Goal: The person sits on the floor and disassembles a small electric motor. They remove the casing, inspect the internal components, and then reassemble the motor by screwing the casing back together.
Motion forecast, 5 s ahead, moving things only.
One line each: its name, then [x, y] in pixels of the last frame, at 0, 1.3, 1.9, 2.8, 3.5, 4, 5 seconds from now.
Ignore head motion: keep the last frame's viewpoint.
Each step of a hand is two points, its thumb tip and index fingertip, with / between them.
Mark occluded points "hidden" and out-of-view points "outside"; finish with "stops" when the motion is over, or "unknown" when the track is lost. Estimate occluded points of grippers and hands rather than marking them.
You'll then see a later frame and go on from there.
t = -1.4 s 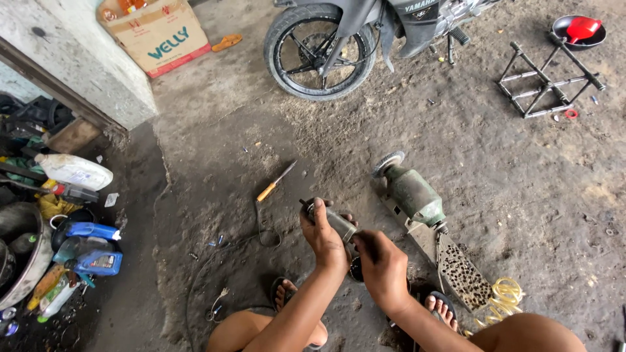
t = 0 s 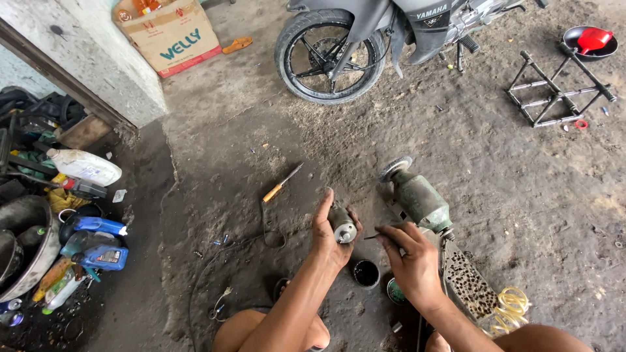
left hand: [328, 193]/[338, 200] [347, 213]/[350, 218] [347, 213]/[346, 216] [341, 214]/[333, 209] stops
right hand: [381, 240]/[380, 229] [367, 255]/[374, 252] [364, 253]/[373, 252] [370, 254]/[379, 255] [368, 252]/[374, 249] stops

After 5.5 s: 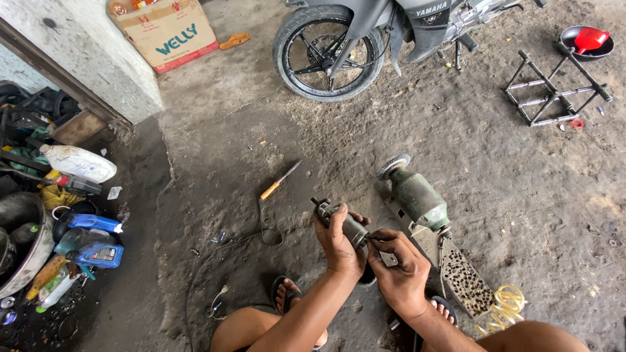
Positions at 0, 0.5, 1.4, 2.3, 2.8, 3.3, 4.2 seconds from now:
left hand: [342, 210]/[334, 203] [342, 211]/[336, 205] [343, 210]/[337, 206] [343, 211]/[337, 207] [344, 211]/[337, 207] [345, 211]/[337, 206] [352, 210]/[348, 209]

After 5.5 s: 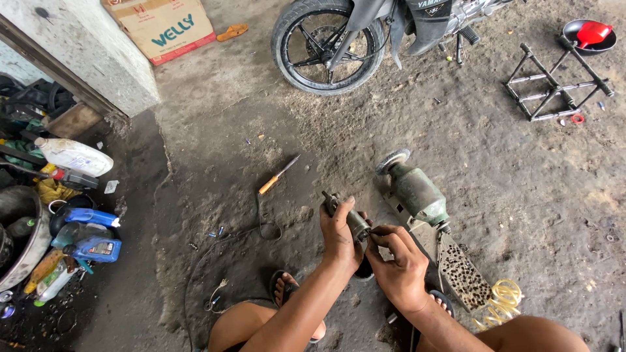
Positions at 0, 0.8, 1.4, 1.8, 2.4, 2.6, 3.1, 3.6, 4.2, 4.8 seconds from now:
left hand: [349, 203]/[341, 202] [344, 202]/[336, 195] [343, 202]/[334, 196] [344, 204]/[336, 198] [344, 205]/[337, 200] [344, 205]/[338, 200] [347, 206]/[341, 200] [347, 207]/[344, 200] [325, 199]/[360, 186] [329, 198]/[357, 193]
right hand: [370, 248]/[373, 237] [368, 244]/[375, 232] [369, 246]/[374, 235] [368, 245]/[371, 235] [369, 244]/[374, 235] [366, 243]/[374, 234] [368, 240]/[378, 248] [368, 240]/[378, 250] [360, 253]/[369, 238] [361, 258]/[366, 243]

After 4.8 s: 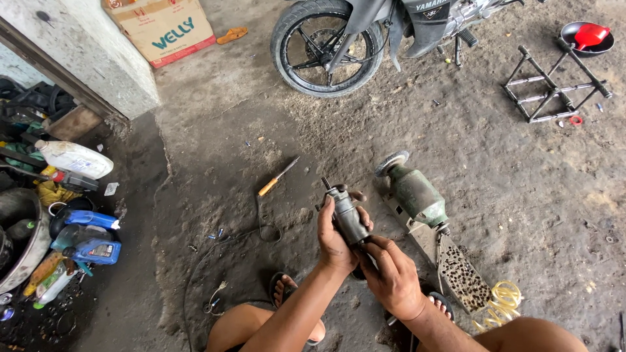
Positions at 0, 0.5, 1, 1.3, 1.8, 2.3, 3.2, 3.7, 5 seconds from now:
small cylindrical metal motor: [347, 216] [351, 216] [351, 216] [350, 217] [351, 217] [349, 217] [344, 218] [343, 217] [394, 206]
long thin bolt: hidden hidden hidden hidden hidden hidden hidden [372, 238] [438, 200]
left hand: [329, 200]/[357, 195] [336, 197]/[350, 190] [337, 198]/[352, 191] [335, 199]/[348, 191] [337, 197]/[352, 192] [334, 200]/[349, 192] [327, 206]/[337, 197] [327, 206]/[348, 190] [367, 211]/[381, 187]
right hand: [361, 259]/[365, 244] [365, 258]/[365, 244] [366, 257]/[364, 245] [366, 255]/[365, 243] [366, 256]/[365, 244] [366, 254]/[367, 241] [364, 253]/[367, 237] [373, 245]/[376, 237] [432, 200]/[427, 198]

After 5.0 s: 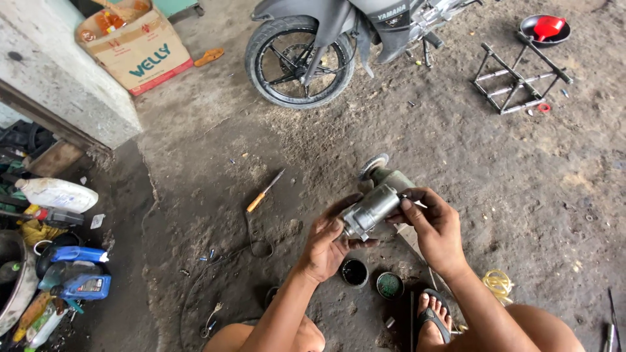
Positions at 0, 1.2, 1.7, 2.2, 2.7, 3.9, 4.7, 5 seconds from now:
small cylindrical metal motor: [371, 210] [359, 238] [361, 239] stops
long thin bolt: [413, 200] [379, 215] stops
left hand: [344, 219]/[358, 193] [346, 214]/[369, 225] [351, 216]/[370, 227] stops
right hand: [407, 201]/[402, 200] [372, 221]/[373, 219] [378, 218]/[380, 216] [379, 217]/[385, 217] [378, 218]/[383, 215] [376, 220]/[391, 227] [380, 218]/[384, 223] [380, 223]/[381, 223]

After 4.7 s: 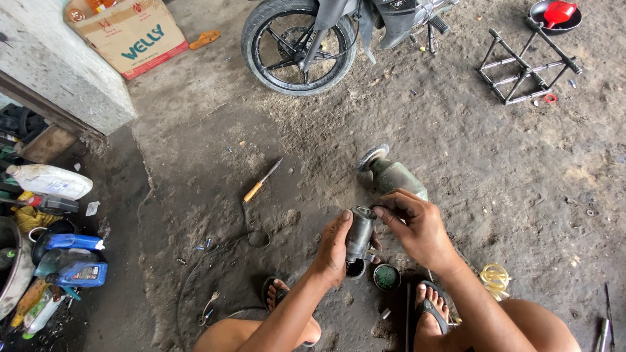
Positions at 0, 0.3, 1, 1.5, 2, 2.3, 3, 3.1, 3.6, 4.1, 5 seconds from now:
left hand: [347, 208]/[368, 220] [351, 211]/[370, 223] [352, 209]/[370, 220] [354, 209]/[369, 222] [353, 210]/[368, 222] [354, 211]/[369, 220] [356, 214]/[371, 218] [357, 215]/[371, 218] [354, 211]/[368, 218] [360, 212]/[372, 222] [364, 213]/[375, 220]
right hand: [378, 213]/[382, 218] [378, 217]/[379, 218] [380, 218]/[385, 218] [380, 220]/[387, 219] [381, 220]/[390, 222] [379, 222]/[388, 224] [381, 225]/[388, 227] [380, 224]/[386, 228] [383, 221]/[384, 223] [376, 219]/[385, 225] [375, 215]/[390, 231]

